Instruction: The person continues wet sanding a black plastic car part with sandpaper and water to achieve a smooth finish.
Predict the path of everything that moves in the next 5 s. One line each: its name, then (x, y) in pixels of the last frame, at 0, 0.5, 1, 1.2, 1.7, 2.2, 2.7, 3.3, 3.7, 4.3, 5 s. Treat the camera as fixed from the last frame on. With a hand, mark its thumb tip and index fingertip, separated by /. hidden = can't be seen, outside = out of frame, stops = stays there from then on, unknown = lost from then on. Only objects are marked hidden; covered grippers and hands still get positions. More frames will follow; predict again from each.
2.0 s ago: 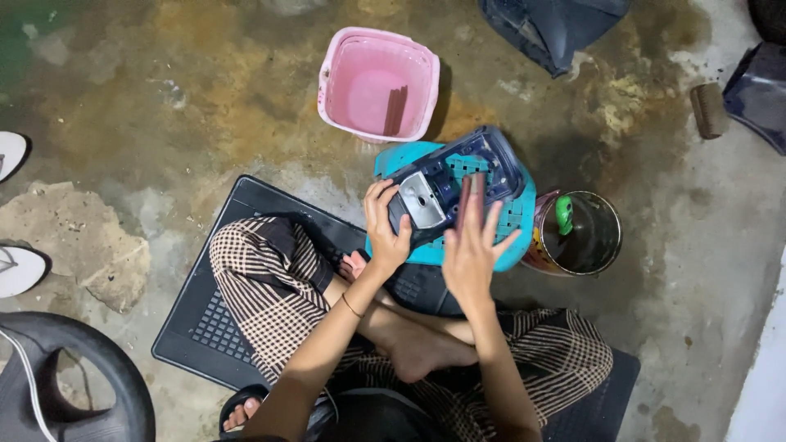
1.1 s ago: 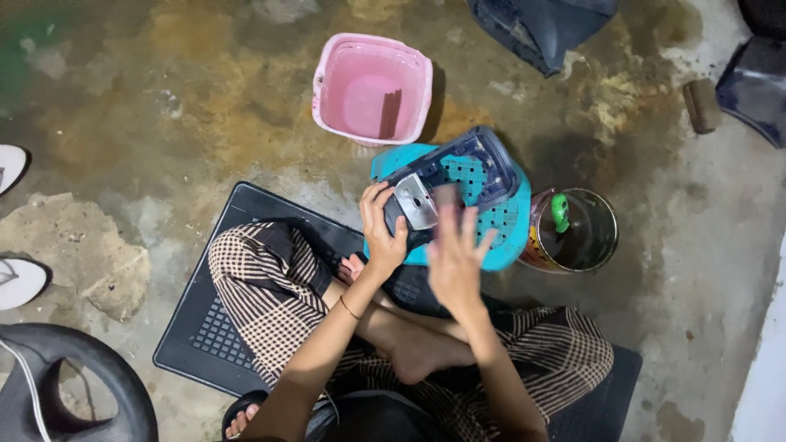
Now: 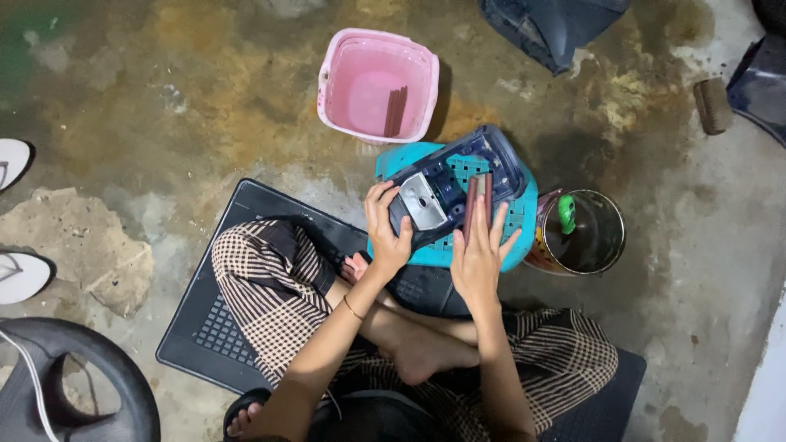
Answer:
folded reddish-brown sandpaper: (479, 201) (467, 203) (438, 215) (480, 203) (464, 201) (441, 213) (453, 207) (428, 209) (439, 197) (445, 177) (454, 176)
right hand: (458, 231)/(476, 201) (445, 236)/(462, 204) (425, 248)/(436, 217) (461, 234)/(475, 203) (448, 235)/(459, 204) (429, 248)/(437, 217) (439, 238)/(448, 208) (426, 241)/(432, 206) (433, 230)/(435, 197) (434, 207)/(441, 177) (440, 198)/(450, 175)

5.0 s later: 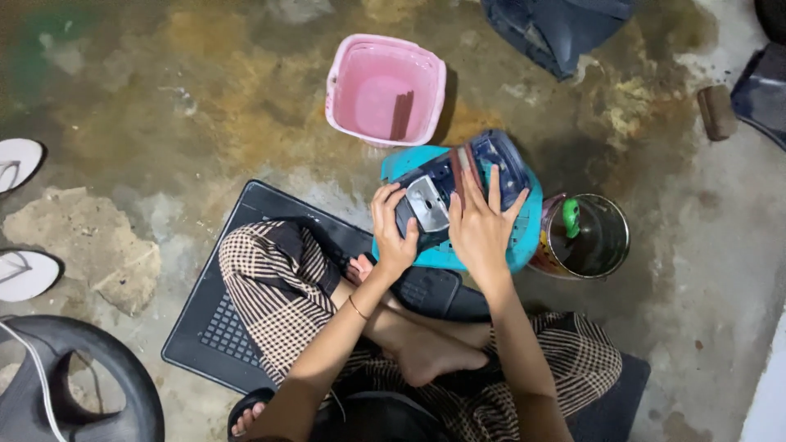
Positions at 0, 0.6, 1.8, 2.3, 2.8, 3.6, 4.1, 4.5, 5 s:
black plastic car trim part with silver insert: (459, 188) (463, 188) (465, 185) (460, 159) (472, 190) stops
folded reddish-brown sandpaper: (465, 174) (436, 192) (476, 185) (466, 161) (481, 193) (448, 222) (431, 204) (446, 233) (437, 209)
left hand: (413, 219)/(405, 191) (413, 218)/(405, 190) (422, 219)/(410, 190) (447, 225)/(412, 180) (454, 245)/(422, 193) (444, 244)/(420, 192) (423, 219)/(421, 190) (445, 245)/(418, 193) (442, 232)/(420, 192)
right hand: (451, 196)/(461, 174) (425, 220)/(432, 192) (468, 212)/(473, 190) (455, 186)/(463, 165) (458, 213)/(473, 197) (438, 244)/(443, 225) (413, 217)/(429, 200) (439, 248)/(438, 233) (428, 224)/(430, 205)

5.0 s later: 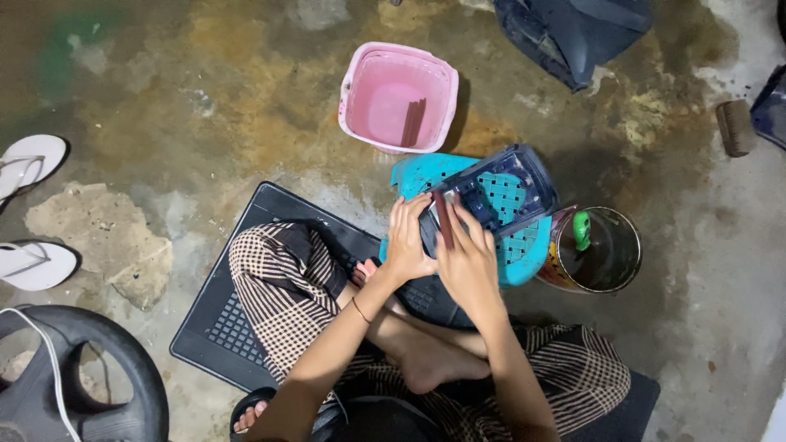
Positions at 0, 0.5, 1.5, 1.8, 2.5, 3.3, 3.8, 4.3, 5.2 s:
folded reddish-brown sandpaper: (447, 219) (442, 194) (459, 243) (443, 206) (442, 211) (449, 236) (440, 213) (439, 205) (449, 239)
left hand: (451, 240)/(431, 200) (456, 245)/(429, 199) (458, 254)/(430, 201) (441, 227)/(429, 199) (443, 234)/(427, 200) (447, 251)/(427, 202) (441, 234)/(426, 202) (445, 237)/(425, 199) (445, 246)/(426, 203)
right hand: (438, 233)/(440, 214) (430, 207)/(436, 197) (446, 258)/(453, 238) (433, 218)/(440, 202) (430, 225)/(438, 207) (437, 253)/(444, 230) (429, 228)/(437, 210) (429, 219)/(437, 198) (435, 258)/(448, 234)

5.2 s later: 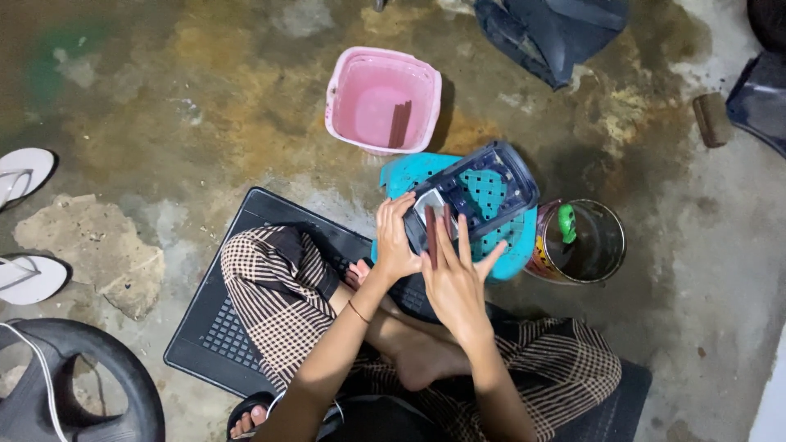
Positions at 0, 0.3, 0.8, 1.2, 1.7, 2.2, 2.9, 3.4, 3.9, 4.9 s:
folded reddish-brown sandpaper: (437, 233) (425, 202) (426, 205) (438, 238) (430, 218) (422, 192) (426, 200) (423, 198) (419, 197) (439, 229)
left hand: (434, 241)/(414, 200) (430, 233)/(412, 200) (426, 231)/(413, 202) (442, 250)/(414, 201) (431, 233)/(413, 202) (424, 226)/(413, 202) (431, 232)/(412, 203) (438, 240)/(412, 204) (415, 220)/(411, 200) (429, 233)/(415, 200)
right hand: (424, 252)/(435, 229) (411, 217)/(423, 197) (412, 220)/(424, 199) (425, 257)/(434, 235) (416, 233)/(429, 214) (407, 205)/(419, 186) (411, 213)/(423, 197) (410, 210)/(421, 192) (405, 209)/(420, 189) (421, 242)/(434, 220)

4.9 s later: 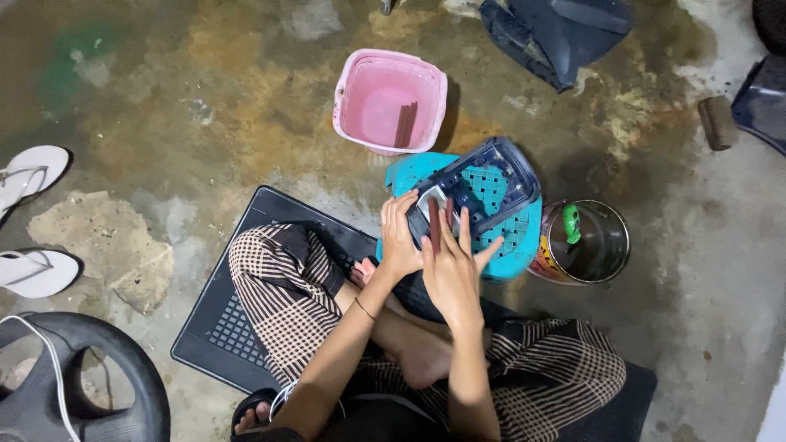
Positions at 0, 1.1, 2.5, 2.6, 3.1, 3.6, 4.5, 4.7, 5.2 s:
folded reddish-brown sandpaper: (440, 225) (437, 221) (432, 198) (431, 195) (429, 192) (435, 198) (433, 201) (439, 230) (433, 215)
left hand: (430, 230)/(417, 197) (438, 234)/(422, 201) (443, 232)/(421, 202) (442, 229)/(423, 199) (445, 240)/(423, 202) (447, 242)/(424, 201) (439, 234)/(423, 203) (434, 242)/(423, 205) (421, 229)/(423, 203)
right hand: (422, 238)/(435, 216) (425, 240)/(431, 219) (421, 210)/(428, 188) (420, 206)/(427, 180) (416, 204)/(424, 182) (421, 206)/(427, 188) (415, 213)/(429, 189) (417, 246)/(437, 230) (411, 226)/(431, 206)

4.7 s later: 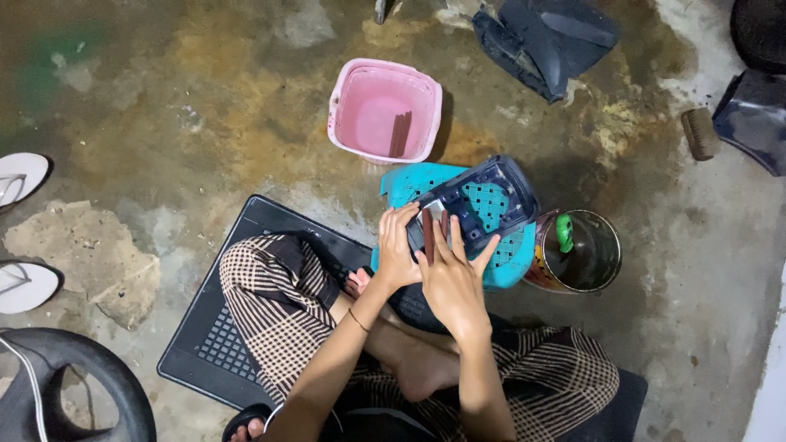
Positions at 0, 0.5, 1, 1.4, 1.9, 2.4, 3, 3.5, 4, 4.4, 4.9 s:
folded reddish-brown sandpaper: (434, 235) (428, 220) (420, 205) (428, 209) (430, 200) (425, 205) (437, 230) (435, 231) (433, 216) (437, 229) (431, 207)
left hand: (429, 246)/(418, 210) (416, 234)/(417, 207) (418, 228)/(419, 207) (420, 229)/(411, 213) (439, 248)/(411, 218) (431, 237)/(409, 215) (429, 238)/(410, 213) (427, 232)/(411, 212) (422, 225)/(411, 211) (425, 231)/(412, 212) (434, 233)/(412, 210)
right hand: (412, 251)/(431, 234) (406, 230)/(425, 211) (403, 219)/(414, 205) (407, 220)/(425, 202) (414, 214)/(423, 201) (406, 218)/(420, 202) (422, 235)/(433, 224) (418, 237)/(428, 244) (416, 220)/(423, 213) (426, 231)/(428, 225) (415, 216)/(423, 209)

